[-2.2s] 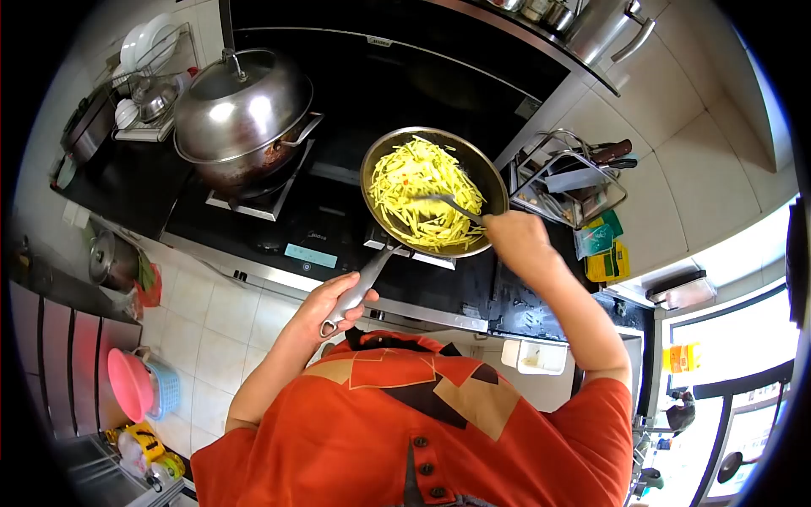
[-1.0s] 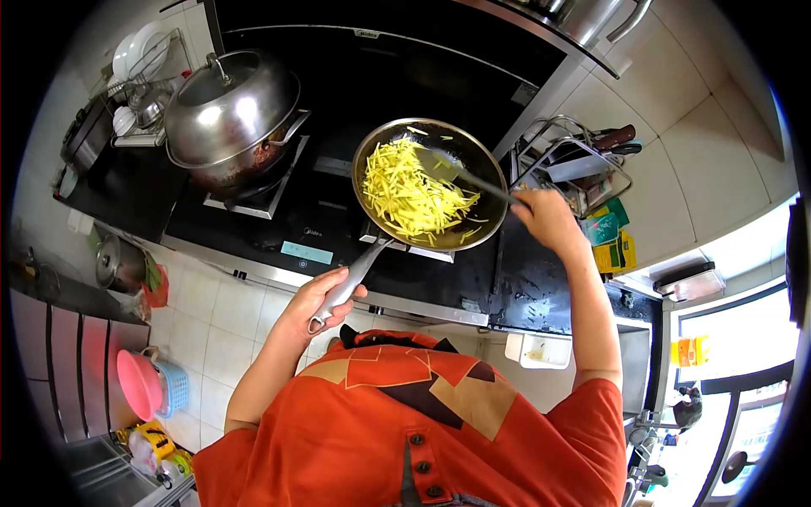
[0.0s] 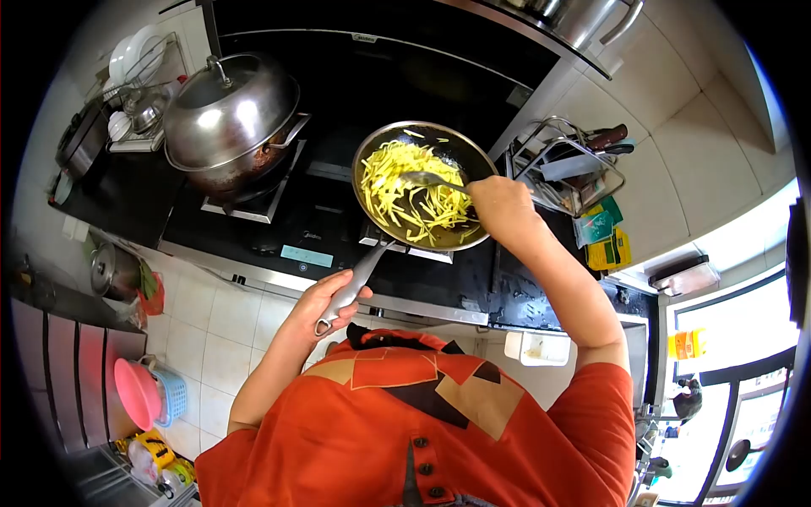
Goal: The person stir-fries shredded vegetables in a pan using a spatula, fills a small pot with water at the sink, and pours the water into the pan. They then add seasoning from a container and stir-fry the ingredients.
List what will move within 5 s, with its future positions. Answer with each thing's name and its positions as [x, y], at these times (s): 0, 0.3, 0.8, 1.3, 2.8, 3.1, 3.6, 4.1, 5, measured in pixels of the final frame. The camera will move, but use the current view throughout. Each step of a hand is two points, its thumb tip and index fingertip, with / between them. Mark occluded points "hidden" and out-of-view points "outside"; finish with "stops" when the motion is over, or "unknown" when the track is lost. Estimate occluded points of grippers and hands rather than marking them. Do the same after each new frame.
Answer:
dark gray spatula: [446, 184] [441, 169] [457, 202] [467, 194] [462, 198] [458, 170] [455, 190] [463, 185] [451, 213]
right hand: [487, 202]/[485, 202] [474, 192]/[474, 196] [503, 223]/[500, 223] [489, 208]/[489, 218] [497, 224]/[497, 222] [494, 195]/[496, 197] [489, 218]/[488, 218] [501, 206]/[498, 205] [493, 227]/[493, 226]

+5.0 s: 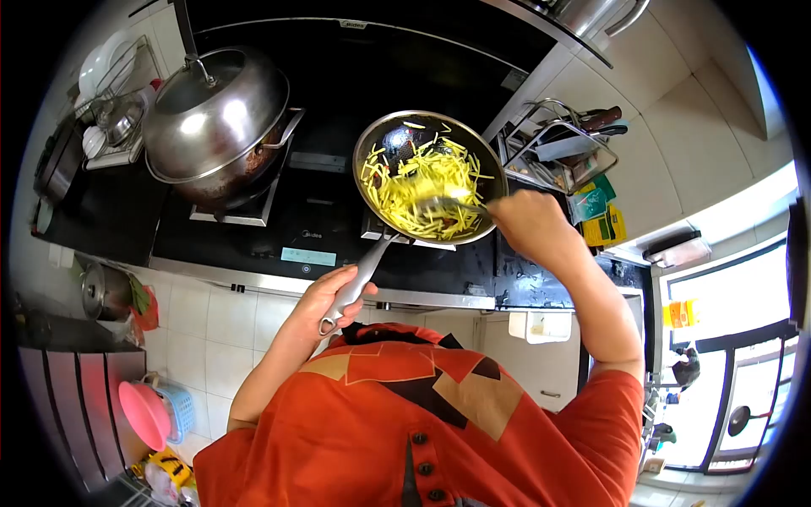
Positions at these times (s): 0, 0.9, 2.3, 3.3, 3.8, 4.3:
dark gray spatula: [464, 207] [474, 182] [453, 206] [469, 209] [437, 177] [452, 170]
left hand: [352, 269]/[365, 274] [334, 267]/[353, 266] [325, 242]/[350, 247] stops
right hand: [507, 219]/[506, 218] [517, 207]/[515, 205] [509, 233]/[502, 223] [503, 228]/[509, 233] [464, 202]/[462, 203] [485, 201]/[483, 200]

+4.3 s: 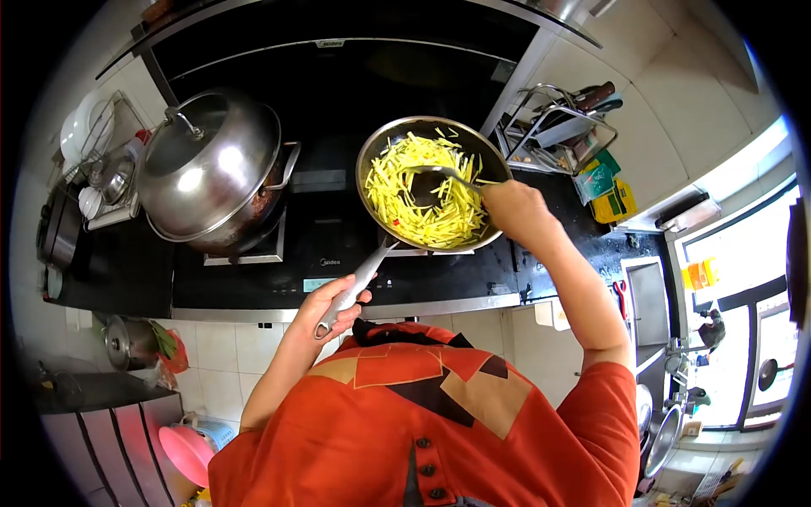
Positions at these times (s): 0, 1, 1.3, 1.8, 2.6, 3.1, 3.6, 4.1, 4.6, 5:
dark gray spatula: [460, 180] [487, 186] [496, 183] [483, 160] [457, 196] [469, 178] [465, 182] [473, 147] [448, 197] [472, 168]
right hand: [498, 206]/[496, 205] [530, 206]/[530, 205] [523, 193]/[520, 205] [509, 181]/[508, 177] [503, 216]/[501, 217] [511, 193]/[507, 192] [486, 201]/[491, 209] [495, 161]/[496, 157] [510, 218]/[503, 205] [512, 187]/[510, 188]

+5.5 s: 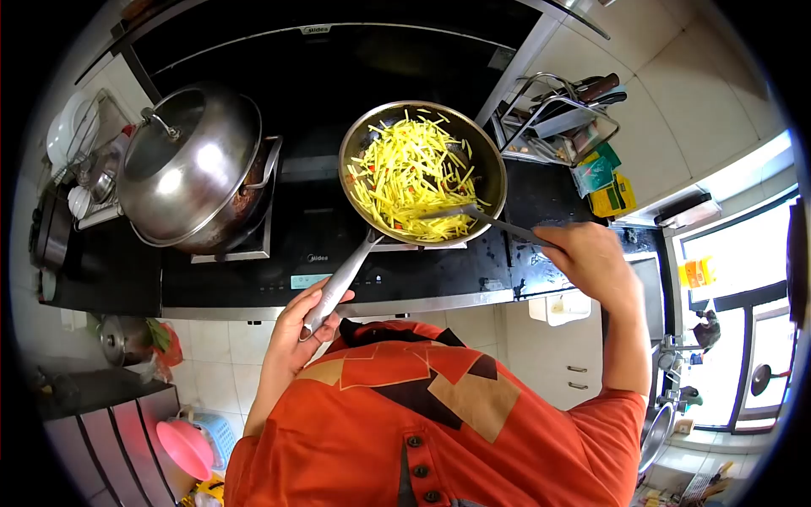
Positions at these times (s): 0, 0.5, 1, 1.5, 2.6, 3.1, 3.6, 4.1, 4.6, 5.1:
dark gray spatula: [492, 222] [461, 159] [512, 219] [432, 169] [430, 151] [432, 155] [436, 173] [423, 178] [490, 166] [447, 160]
right hand: [550, 251]/[543, 233] [497, 189]/[492, 180] [572, 245]/[560, 227] [478, 192]/[469, 176] [482, 138]/[477, 138] [483, 154]/[477, 148] [498, 182]/[484, 170] [483, 194]/[479, 183] [532, 199]/[527, 199] [483, 181]/[480, 174]

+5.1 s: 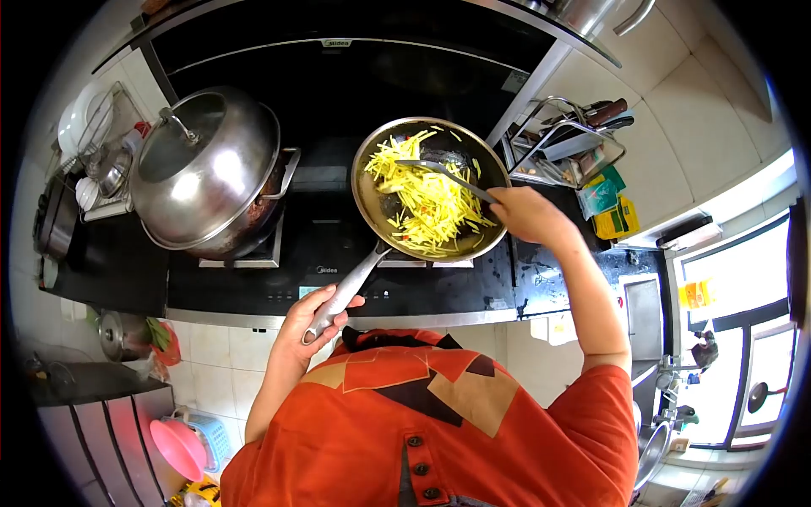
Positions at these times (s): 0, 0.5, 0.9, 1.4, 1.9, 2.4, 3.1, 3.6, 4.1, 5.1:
dark gray spatula: [461, 183] [437, 159] [462, 223] [510, 241] [522, 217] [511, 185] [434, 186] [457, 221] [478, 181] [530, 215]
right hand: [495, 205]/[492, 197] [465, 182]/[464, 185] [520, 252]/[507, 233] [557, 259]/[543, 243] [563, 225]/[559, 219] [534, 195]/[537, 201] [472, 204]/[470, 200] [505, 235]/[503, 236] [525, 188]/[519, 181] [579, 213]/[571, 203]

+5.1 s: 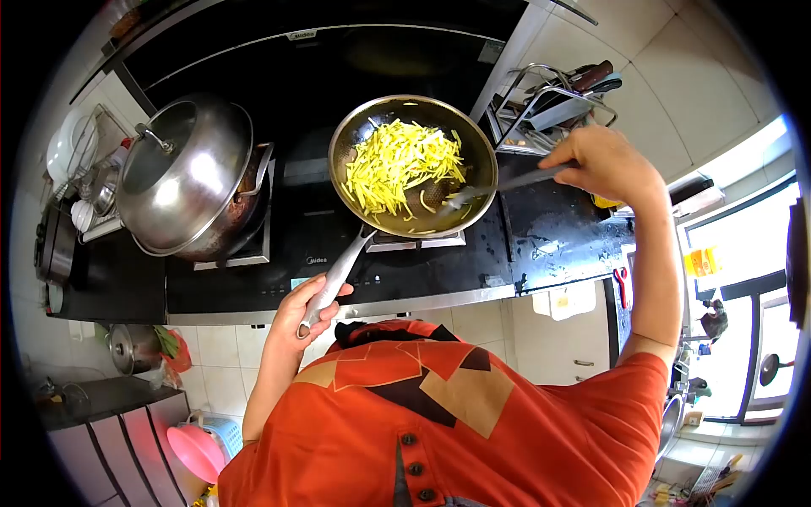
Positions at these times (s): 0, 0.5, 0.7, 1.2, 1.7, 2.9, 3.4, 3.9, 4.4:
dark gray spatula: [509, 184] [506, 178] [463, 155] [488, 186] [445, 192] [442, 180] [410, 178] [389, 171] [429, 178]
right hand: [562, 177]/[553, 167] [555, 163]/[547, 154] [511, 149]/[507, 144] [542, 180]/[538, 177] [502, 195]/[499, 190] [486, 202]/[484, 190] [453, 196]/[449, 183] [436, 220]/[431, 212] [482, 197]/[480, 192]

